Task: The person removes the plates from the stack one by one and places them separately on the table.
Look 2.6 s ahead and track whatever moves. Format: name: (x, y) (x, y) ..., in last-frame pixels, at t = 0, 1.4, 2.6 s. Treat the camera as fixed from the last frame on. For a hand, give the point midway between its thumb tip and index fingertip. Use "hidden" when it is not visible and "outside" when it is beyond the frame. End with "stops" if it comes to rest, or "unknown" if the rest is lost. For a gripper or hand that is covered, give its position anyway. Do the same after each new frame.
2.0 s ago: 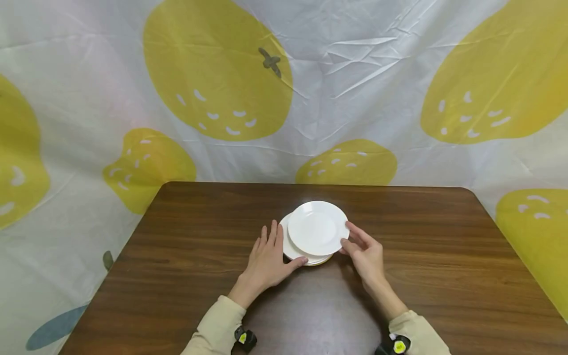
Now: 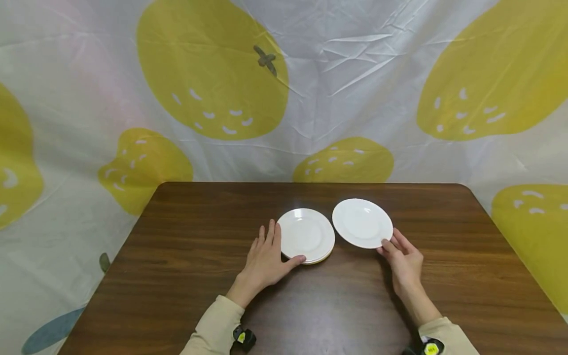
right hand: (384, 231) (392, 232) (353, 222)

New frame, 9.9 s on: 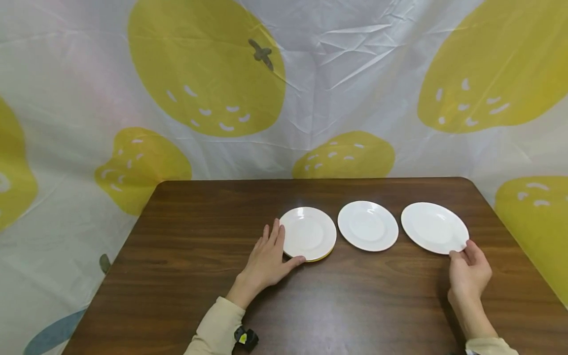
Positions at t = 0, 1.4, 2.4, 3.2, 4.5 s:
right hand: (454, 241) (409, 221) (358, 225) (341, 231) (339, 231)

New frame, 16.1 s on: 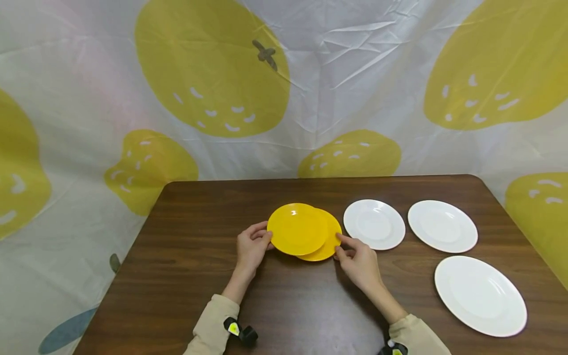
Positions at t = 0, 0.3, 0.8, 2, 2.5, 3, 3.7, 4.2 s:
yellow plate: (296, 229) (291, 226) (277, 225) (250, 226) stops
left hand: (275, 224) (270, 225) (257, 226) (233, 227) (231, 229) (231, 229) (245, 226) (282, 231)

